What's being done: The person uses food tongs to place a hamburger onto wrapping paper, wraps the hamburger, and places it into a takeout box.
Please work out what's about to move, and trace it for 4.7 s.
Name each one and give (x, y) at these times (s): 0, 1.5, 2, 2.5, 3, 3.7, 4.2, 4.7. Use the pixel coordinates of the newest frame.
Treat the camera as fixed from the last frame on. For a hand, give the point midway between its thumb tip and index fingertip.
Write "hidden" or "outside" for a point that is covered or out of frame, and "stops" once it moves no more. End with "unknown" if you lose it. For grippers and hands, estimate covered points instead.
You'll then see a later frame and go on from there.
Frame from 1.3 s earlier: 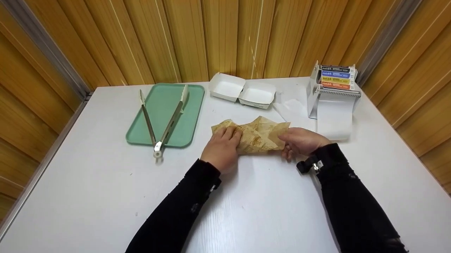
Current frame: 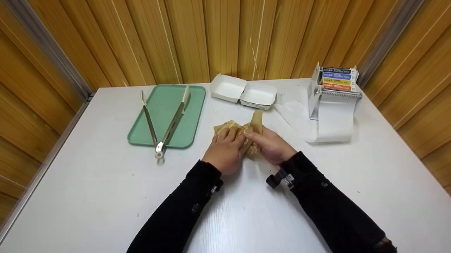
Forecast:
left hand: (249, 142) (251, 142) (243, 138) (231, 127) (231, 127) (228, 130) stops
right hand: (248, 130) (250, 132) (240, 140) (238, 142) (243, 137) (239, 142) (236, 150) (237, 151)

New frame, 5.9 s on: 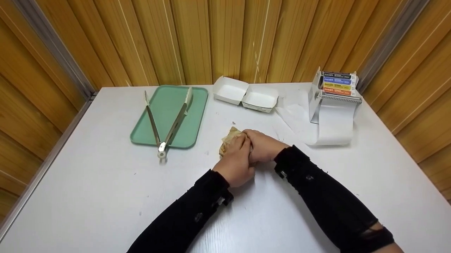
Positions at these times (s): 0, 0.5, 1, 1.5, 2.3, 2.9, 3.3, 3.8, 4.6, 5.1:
right hand: (243, 151) (246, 150) (255, 146) (253, 148) (355, 113) (347, 121) (349, 126) (345, 126) (343, 133) (344, 132)

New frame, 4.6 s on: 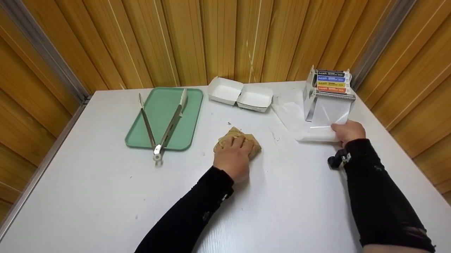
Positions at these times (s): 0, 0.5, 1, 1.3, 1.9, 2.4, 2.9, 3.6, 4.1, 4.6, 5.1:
right hand: (338, 130) (339, 129) (344, 122) (344, 124) (342, 128) (343, 129) (338, 100) (335, 96) (336, 94) (341, 91) (346, 90)

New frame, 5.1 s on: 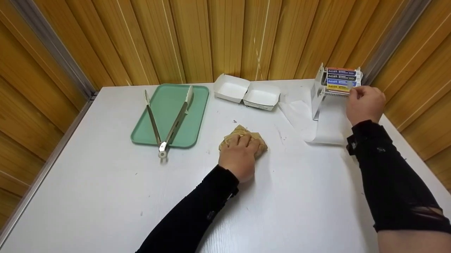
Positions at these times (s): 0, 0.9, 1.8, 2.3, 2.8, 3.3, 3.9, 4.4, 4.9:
dark blue label sticker: (340, 93) (342, 94) (264, 110) (249, 119) (248, 124) (246, 127) (246, 131) stops
right hand: (357, 91) (361, 93) (266, 120) (251, 132) (251, 136) (250, 139) (251, 140) (251, 141) (248, 143)

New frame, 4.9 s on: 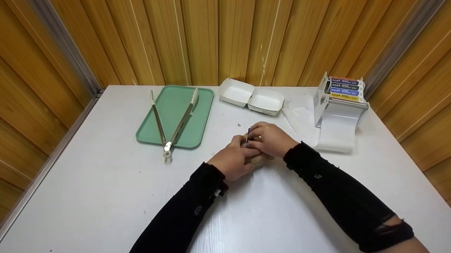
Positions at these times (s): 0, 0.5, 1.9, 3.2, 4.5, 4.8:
hamburger in brown wrapping paper: (252, 149) (252, 150) (253, 153) (280, 144) stops
dark blue label sticker: (248, 136) (250, 139) (250, 144) (279, 132) stops
left hand: (263, 161) (267, 160) (252, 154) (247, 110) (251, 115) (233, 113)
right hand: (252, 146) (250, 144) (262, 154) (288, 148) stops

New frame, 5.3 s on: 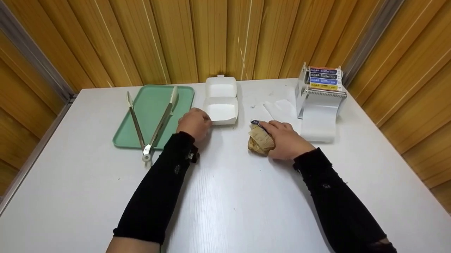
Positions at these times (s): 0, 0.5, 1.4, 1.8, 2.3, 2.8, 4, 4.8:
hamburger in brown wrapping paper: (262, 138) (263, 138) (265, 141) (265, 140) (262, 131) (256, 128) (227, 126) (225, 132)
white clamshell takeout box: (221, 101) (223, 114) (220, 120) (220, 120) (220, 120) (218, 121) (223, 122) (226, 122)
dark blue label sticker: (260, 126) (260, 125) (268, 134) (268, 132) (261, 125) (255, 119) (224, 117) (224, 124)
left hand: (214, 124) (214, 138) (264, 126) (263, 121) (254, 116) (232, 115) (213, 127) (215, 129)
right hand: (269, 140) (265, 141) (263, 145) (264, 143) (262, 136) (261, 132) (231, 127) (228, 133)

